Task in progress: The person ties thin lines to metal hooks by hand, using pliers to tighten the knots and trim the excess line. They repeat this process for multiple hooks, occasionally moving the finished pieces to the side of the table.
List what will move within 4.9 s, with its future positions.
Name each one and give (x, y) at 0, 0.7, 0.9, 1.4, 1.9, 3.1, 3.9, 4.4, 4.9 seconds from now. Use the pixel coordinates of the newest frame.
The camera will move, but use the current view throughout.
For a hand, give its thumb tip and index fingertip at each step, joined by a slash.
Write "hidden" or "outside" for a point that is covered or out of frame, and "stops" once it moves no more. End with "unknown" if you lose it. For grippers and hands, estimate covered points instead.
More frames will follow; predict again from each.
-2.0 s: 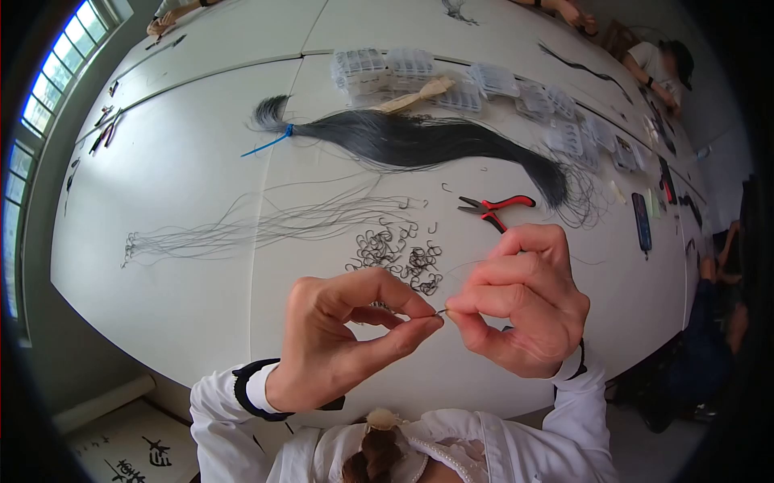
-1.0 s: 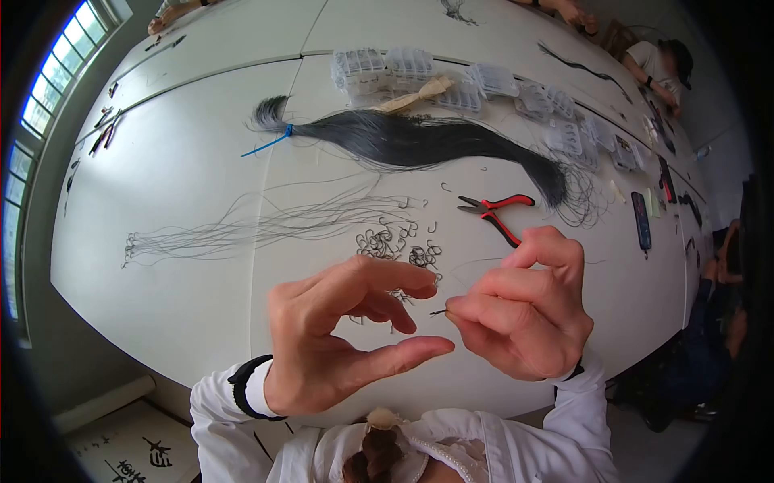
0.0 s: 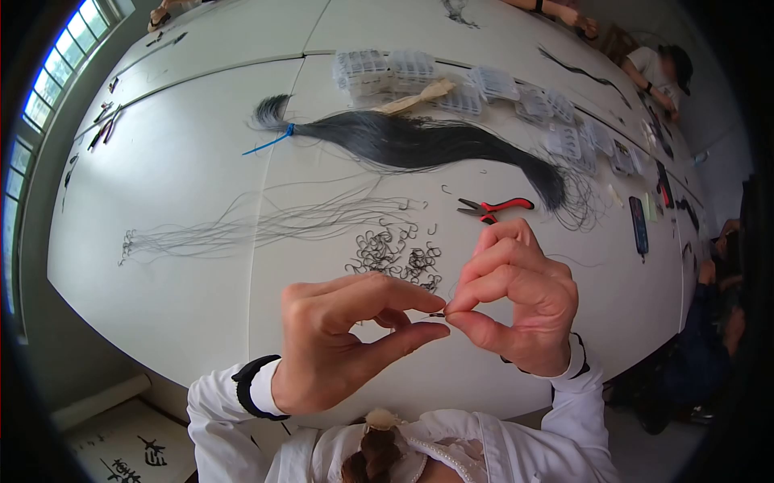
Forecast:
thin line with tied metal hook: (439, 315) (439, 316) (439, 316) (438, 318) (440, 316) (437, 314) (141, 250) (130, 246) hidden
left hand: (433, 328)/(430, 308) (415, 320)/(413, 264) (419, 320)/(410, 255) (406, 325)/(386, 227) (406, 333)/(371, 215) (423, 325)/(387, 221) (136, 250)/(132, 246) (123, 247)/(122, 242) (202, 173)/(203, 174)
right hand: (453, 320)/(456, 306) (448, 319)/(454, 304) (450, 320)/(453, 306) (450, 323)/(456, 313) (453, 322)/(456, 292) (422, 336)/(412, 319) (412, 168)/(420, 204) (418, 166)/(420, 162) (412, 163)/(414, 154)

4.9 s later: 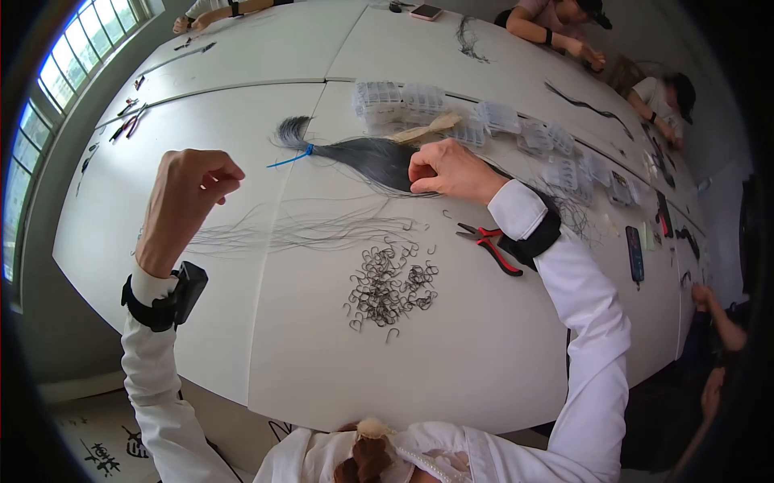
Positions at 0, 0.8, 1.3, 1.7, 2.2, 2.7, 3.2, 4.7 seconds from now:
thin gray line strand: hidden hidden hidden hidden hidden hidden (351, 138) (383, 451)
left hand: (232, 177)/(233, 178) (368, 158)/(372, 150) (363, 151)/(365, 149) (358, 151)/(359, 146) (355, 152)/(355, 147) (342, 152)/(341, 149) (336, 146)/(339, 140) (325, 441)/(334, 440)
right hand: (417, 187)/(420, 180) (390, 159)/(391, 154) (390, 149)/(392, 149) (397, 144)/(401, 143) (388, 135)/(391, 136) (364, 155)/(370, 151) (365, 130)/(368, 134) (426, 459)/(428, 461)

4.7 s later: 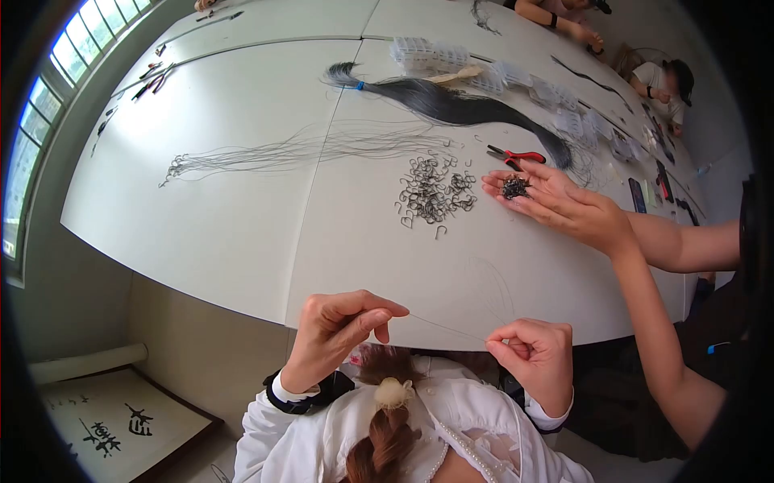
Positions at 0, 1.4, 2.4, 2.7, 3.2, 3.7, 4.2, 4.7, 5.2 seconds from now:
thin gray line strand: (453, 330) (413, 428) (343, 394) (341, 385) (340, 386) (339, 366) (424, 293) (495, 226) (472, 212)
left hand: (396, 315)/(402, 319) (350, 418)/(359, 419) (339, 398)/(341, 399) (332, 385)/(342, 391) (341, 396)/(330, 379) (333, 374)/(334, 369) (352, 324)/(349, 327) (389, 261)/(386, 254) (384, 205)/(385, 202)
right hand: (491, 346)/(496, 345) (457, 422)/(456, 419) (340, 414)/(324, 377) (346, 392)/(338, 380) (346, 382)/(340, 380) (349, 368)/(341, 362) (437, 294)/(436, 290) (506, 228)/(507, 221) (483, 211)/(484, 204)

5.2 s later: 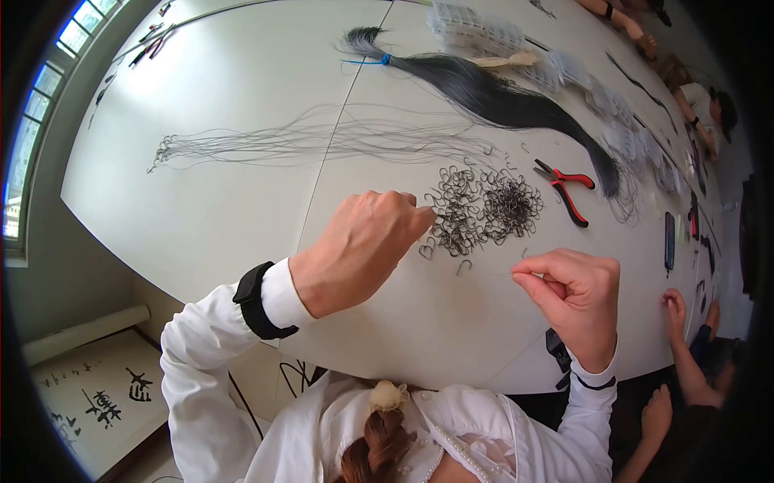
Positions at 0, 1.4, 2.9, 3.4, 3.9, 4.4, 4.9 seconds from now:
thin gray line strand: (510, 274) (601, 169) (597, 223) (605, 259) (612, 229) (601, 230) (595, 226)
small metal hook: hidden (486, 210) (575, 174) (584, 161) (585, 162) (583, 198) (582, 186)
left hand: (402, 235)/(403, 232) (485, 196)/(472, 146) (564, 185)/(575, 130) (581, 166)/(543, 74) (595, 156)/(541, 61) (589, 203)/(556, 125) (585, 156)/(570, 149)
right hand: (524, 274)/(528, 268) (610, 171)/(609, 161) (581, 180)/(586, 175) (594, 168)/(574, 166) (590, 169)/(562, 170) (588, 206)/(599, 187) (587, 182)/(603, 180)

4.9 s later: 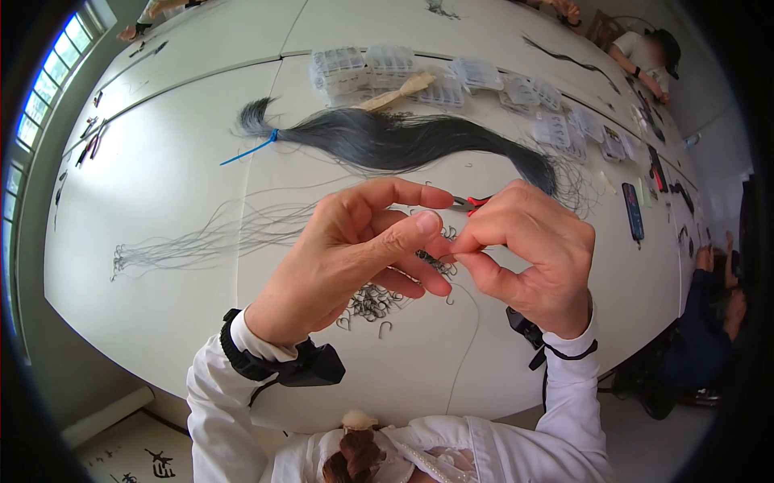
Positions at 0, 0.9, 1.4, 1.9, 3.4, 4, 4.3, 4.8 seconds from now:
thin gray line strand: (472, 297) (468, 294) (468, 294) (469, 295) (469, 296) (423, 238) (492, 261) (546, 246)
left hand: (437, 227)/(439, 206) (437, 270)/(430, 262) (438, 273)/(429, 267) (430, 260)/(423, 257) (433, 256)/(428, 259) (366, 175)/(369, 188) (344, 168)/(344, 183) (337, 177)/(324, 192)
right hand: (461, 244)/(472, 244) (467, 260)/(479, 247) (471, 254)/(484, 238) (501, 263)/(484, 208) (461, 256)/(461, 236) (444, 274)/(422, 274) (575, 259)/(563, 274) (625, 255)/(620, 260)

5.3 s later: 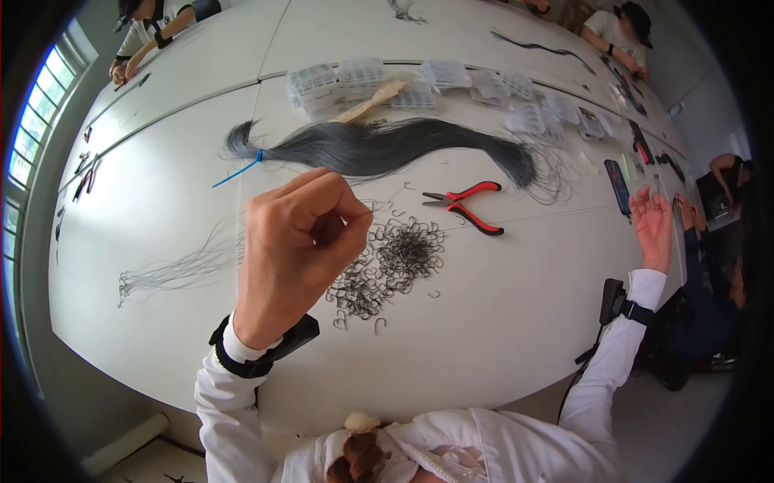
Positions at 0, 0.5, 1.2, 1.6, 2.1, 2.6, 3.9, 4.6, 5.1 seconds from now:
thin gray line strand: (532, 217) (481, 200) (447, 233) (452, 233) (447, 236) (437, 229) (419, 246) stops
left hand: (354, 221)/(342, 227) (381, 239)/(377, 242) (397, 249)/(395, 250) (396, 251)/(396, 245) (394, 256)/(399, 246) (394, 259)/(397, 247) (400, 256)/(398, 250) (392, 259)/(397, 245) (394, 264)/(398, 249)
right hand: (658, 189)/(654, 194) (558, 173)/(560, 159) (438, 235)/(443, 169) (435, 247)/(446, 178) (428, 244)/(442, 183) (429, 246)/(422, 211) (422, 243)/(428, 242) (435, 241)/(442, 232) (446, 248)/(448, 239)

